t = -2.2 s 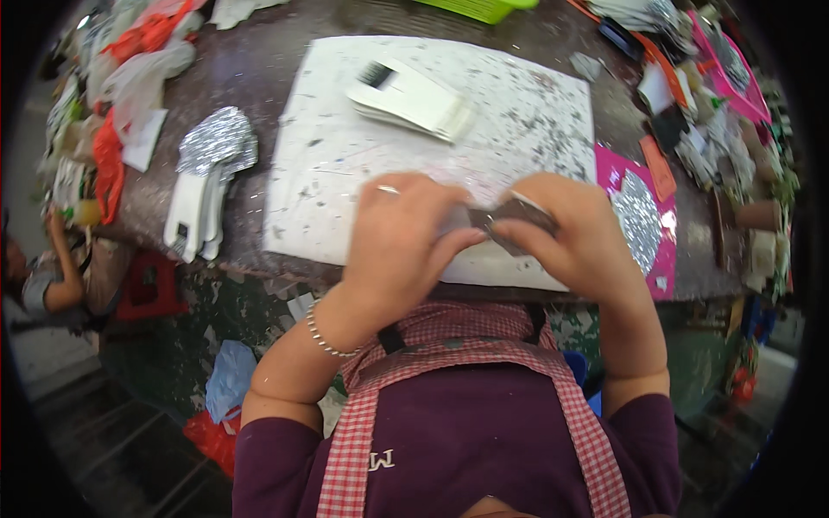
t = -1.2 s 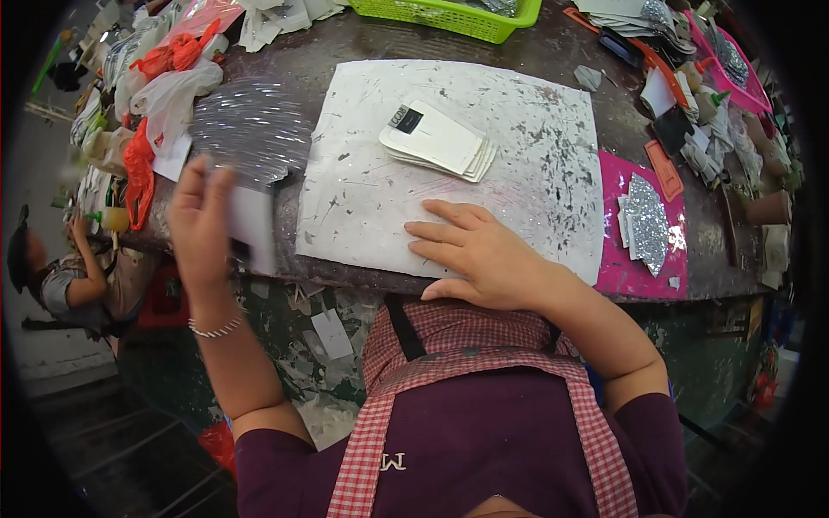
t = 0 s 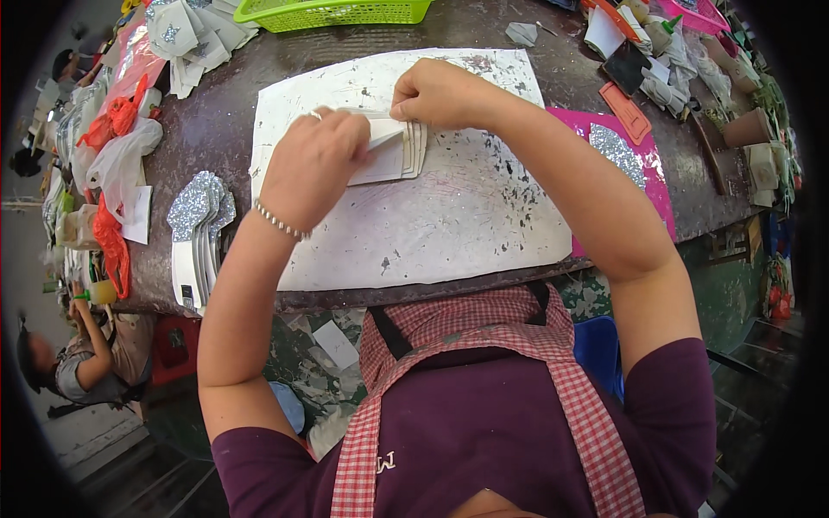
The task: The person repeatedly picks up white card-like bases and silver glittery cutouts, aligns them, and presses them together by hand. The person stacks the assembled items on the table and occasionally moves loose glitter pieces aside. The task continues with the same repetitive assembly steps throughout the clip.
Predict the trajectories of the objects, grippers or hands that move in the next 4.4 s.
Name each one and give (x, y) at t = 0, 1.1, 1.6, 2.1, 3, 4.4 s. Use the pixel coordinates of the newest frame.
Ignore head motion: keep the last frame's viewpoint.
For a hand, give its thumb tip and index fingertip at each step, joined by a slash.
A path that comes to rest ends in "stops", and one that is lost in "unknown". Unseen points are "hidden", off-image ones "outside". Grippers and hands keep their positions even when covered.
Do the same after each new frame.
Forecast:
white base with black label: (367, 149) (410, 199) (399, 208) stops
silver glitter cutout: (618, 155) (613, 168) (619, 169) (630, 181) (641, 201) (500, 253)
left hand: (362, 166)/(351, 146) (473, 227)/(482, 181) (564, 251)/(575, 229) (583, 184)/(593, 159) (610, 178)/(606, 184) (478, 265)/(469, 247)
right hand: (397, 113)/(403, 113) (601, 199)/(626, 148) (608, 191)/(635, 151) (633, 160)/(635, 148) (659, 172)/(662, 154) (507, 236)/(515, 182)

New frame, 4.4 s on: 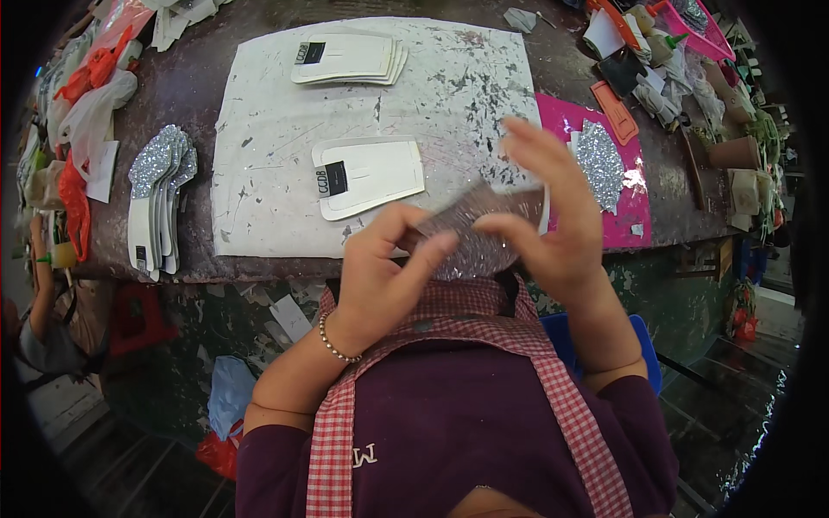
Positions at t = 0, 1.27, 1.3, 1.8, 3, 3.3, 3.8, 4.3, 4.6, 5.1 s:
white base with black label: (369, 176) (364, 170) (364, 170) (367, 171) (241, 200) (155, 230) stops
silver glitter cutout: (477, 231) (462, 160) (462, 160) (462, 162) (303, 139) (160, 161) stops
white base with black label: (343, 57) (343, 57) (343, 57) (343, 57) (343, 57) (343, 57) (357, 56) (335, 69) (339, 121) (367, 174)
left hand: (450, 243)/(442, 223) (391, 205)/(401, 164) (390, 204)/(402, 159) (390, 210)/(428, 169) (267, 192)/(251, 193) (142, 192)/(114, 177) (358, 51)/(363, 26) (333, 60)/(325, 49) (317, 154)/(327, 121) (369, 162)/(380, 117)
right hand: (485, 213)/(501, 156) (451, 156)/(450, 147) (451, 155)/(450, 147) (451, 157)/(458, 145) (462, 206)/(463, 140) (476, 210)/(468, 181) (452, 231)/(447, 204) (618, 162)/(624, 145) (576, 183)/(604, 138) (608, 171)/(636, 142)

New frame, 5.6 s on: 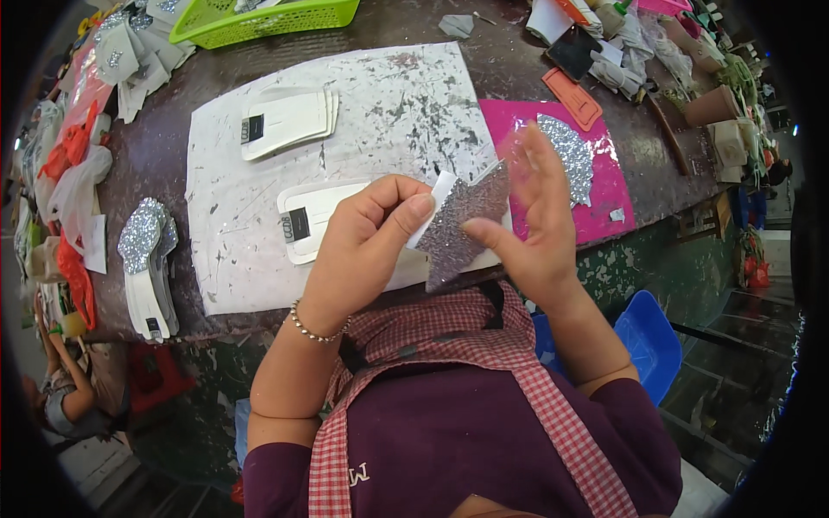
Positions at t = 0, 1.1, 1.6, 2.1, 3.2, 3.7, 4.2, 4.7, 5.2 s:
white base with black label: (326, 220) (326, 220) (326, 220) (326, 220) (331, 212) (331, 213) (332, 217) (326, 233) (317, 286)
silver glitter cutout: (464, 223) (445, 321) (411, 296) (410, 277) (430, 193) (428, 196) (424, 201) (414, 209) (412, 278)
left hand: (426, 200)/(436, 207) (414, 289)/(440, 296) (362, 291)/(375, 260) (377, 279)/(358, 272) (359, 232)/(355, 221) (358, 235)/(356, 219) (362, 251)/(384, 212) (345, 207)/(331, 165) (351, 283)/(358, 260)
right hand: (477, 213)/(504, 153) (457, 353)/(489, 360) (452, 306)/(457, 294) (435, 327)/(411, 248) (400, 186)/(401, 173) (401, 192)/(401, 179) (396, 190)/(407, 176) (397, 218)/(397, 196) (419, 279)/(395, 258)

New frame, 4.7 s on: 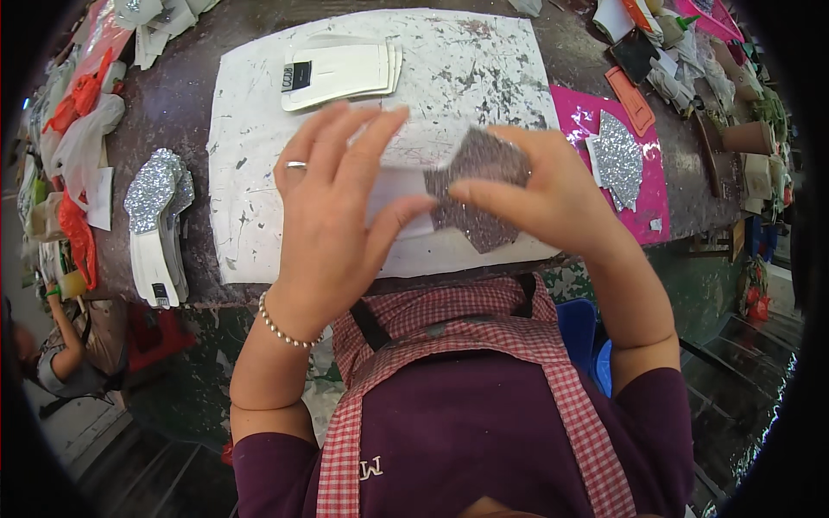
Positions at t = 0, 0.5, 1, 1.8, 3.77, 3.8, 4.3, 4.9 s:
white base with black label: (382, 203) (368, 263) (151, 262) stops
silver glitter cutout: (479, 189) (475, 265) (158, 185) stops
white base with black label: (337, 73) (337, 73) (337, 73) (336, 76) (379, 191) stops
silver glitter cutout: (618, 159) (618, 159) (618, 159) (618, 159) (547, 216) (540, 217) (491, 255) (486, 254)
left hand: (410, 177)/(403, 128) (410, 265)/(427, 242) (135, 226)/(108, 216) (343, 93)/(323, 71) (526, 201)/(529, 194) (518, 198)/(521, 195) (496, 236)/(503, 255) (463, 232)/(490, 241)
right hand: (466, 197)/(464, 172) (487, 270)/(477, 247) (471, 242)/(465, 210) (488, 233)/(489, 212) (586, 204)/(590, 164) (576, 205)/(582, 162) (509, 274)/(510, 270) (502, 298)/(523, 308)

